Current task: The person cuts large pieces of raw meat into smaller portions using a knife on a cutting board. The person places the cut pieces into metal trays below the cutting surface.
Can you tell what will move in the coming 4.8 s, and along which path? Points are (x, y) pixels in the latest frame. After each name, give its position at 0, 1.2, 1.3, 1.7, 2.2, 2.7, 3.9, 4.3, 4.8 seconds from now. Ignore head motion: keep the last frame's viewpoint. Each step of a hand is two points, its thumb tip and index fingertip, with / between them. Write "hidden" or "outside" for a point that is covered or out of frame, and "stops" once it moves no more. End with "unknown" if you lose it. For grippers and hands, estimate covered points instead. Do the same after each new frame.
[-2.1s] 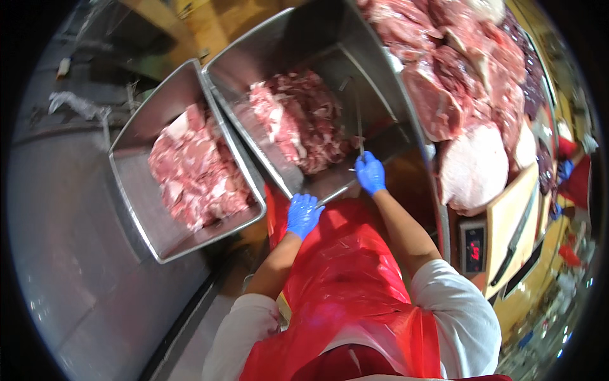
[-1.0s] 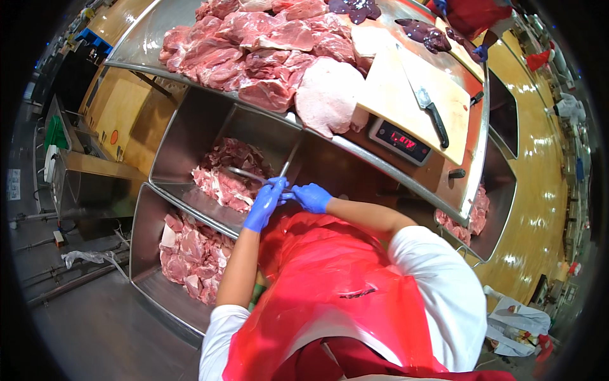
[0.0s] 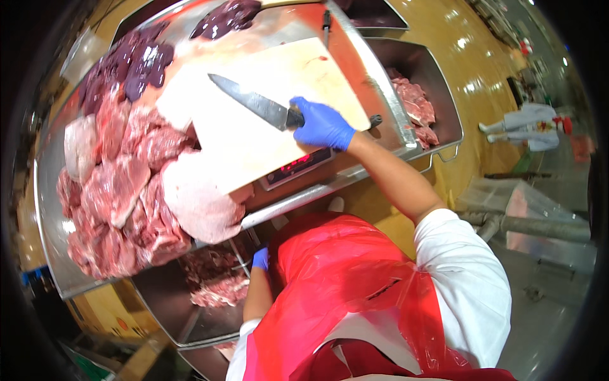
large black-handled knife: (269, 110) (447, 136) (445, 138) (445, 103) (433, 170) (449, 150) (443, 131) (433, 115) (409, 119)
honing steel with dark round handle: (375, 121) (491, 149) (484, 172) (455, 176) (454, 146) (481, 152) (411, 144) (370, 108) (370, 122)
left hand: (272, 242)/(266, 245) (482, 143)/(482, 145) (481, 170)/(481, 171) (464, 196)/(466, 194) (472, 176)/(474, 169) (493, 163)/(493, 156) (416, 133)/(417, 139) (381, 108)/(377, 112) (274, 215)/(269, 215)
right hand: (302, 129)/(299, 112) (436, 164)/(437, 170) (435, 164)/(434, 172) (457, 141)/(444, 153) (438, 176)/(444, 182) (458, 168)/(456, 180) (451, 143)/(450, 164) (440, 129)/(440, 150) (416, 124)/(413, 148)

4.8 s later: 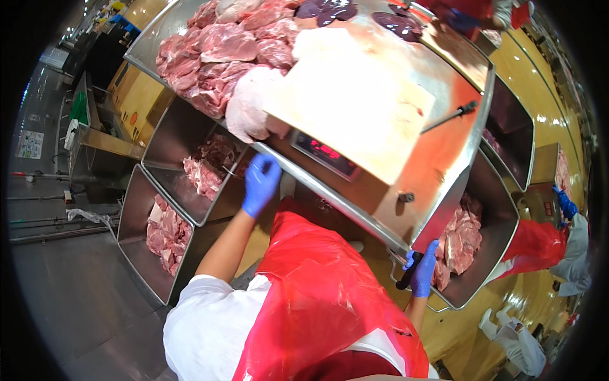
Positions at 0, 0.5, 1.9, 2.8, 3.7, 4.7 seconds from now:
large black-handled knife: (433, 227) (287, 57) (355, 61) (432, 164) (438, 129) (422, 97)
large skin-on pork cut: (253, 105) (261, 108) (310, 34) (359, 106) (359, 106) (361, 95)
cream cutting board: (350, 114) (350, 114) (350, 114) (355, 137) (352, 115) (354, 112)
pale skin-covered pork piece: (322, 45) hidden hidden (347, 42) (349, 34) (349, 34)
left hand: (276, 163)/(273, 160) (234, 117)/(243, 114) (271, 61)/(293, 45) (330, 63)/(353, 42) (285, 128)/(276, 100) (333, 79)/(324, 68)
right hand: (434, 239)/(412, 252) (283, 69)/(283, 82) (370, 52)/(352, 49) (431, 168)/(419, 161) (439, 130)/(429, 121) (423, 98)/(412, 88)

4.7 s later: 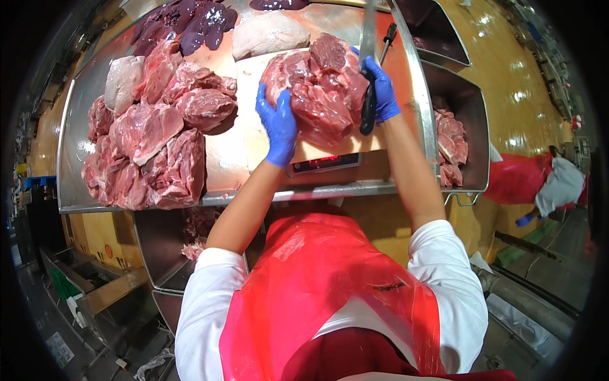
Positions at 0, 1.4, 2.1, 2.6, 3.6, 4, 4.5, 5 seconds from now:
large black-handled knife: (367, 57) (361, 150) (323, 132) (274, 95) (313, 131) (397, 84) (367, 62) (334, 70)
large skin-on pork cut: (316, 90) (321, 83) (321, 83) (321, 83) (321, 83) (321, 83) (315, 82) (324, 79)
left hand: (282, 93)/(262, 87) (272, 117)/(267, 115) (269, 118)/(262, 118) (273, 125)/(262, 113) (251, 200)/(246, 182) (208, 235)/(201, 232) (286, 55)/(280, 47) (291, 133)/(286, 132)
right hand: (370, 58)/(351, 53) (396, 174)/(378, 147) (364, 164)/(340, 134) (313, 132)/(293, 101) (348, 166)/(340, 134) (394, 109)/(394, 104) (363, 65)/(355, 67) (352, 105)/(352, 76)

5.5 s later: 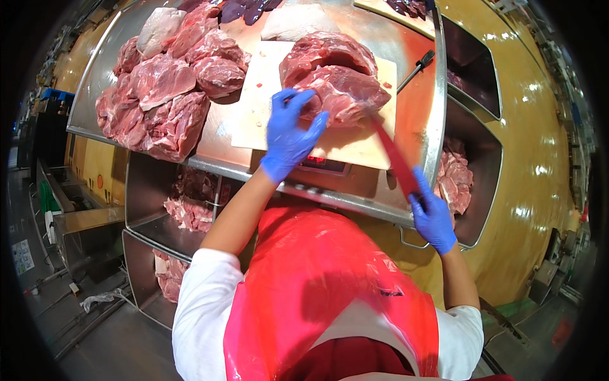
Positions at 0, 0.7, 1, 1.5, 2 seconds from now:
large black-handled knife: (398, 162) (327, 122) (325, 132) (299, 111) (411, 75)
long thin meat strip: hidden (281, 114) (269, 113) (238, 122) hidden
left hand: (308, 112)/(300, 105) (260, 115)/(252, 115) (237, 103)/(228, 104) (189, 128)/(183, 124) (205, 136)/(198, 120)
right hand: (409, 197)/(411, 164) (361, 171)/(342, 129) (357, 172)/(335, 135) (333, 162)/(318, 124) (411, 73)/(409, 75)

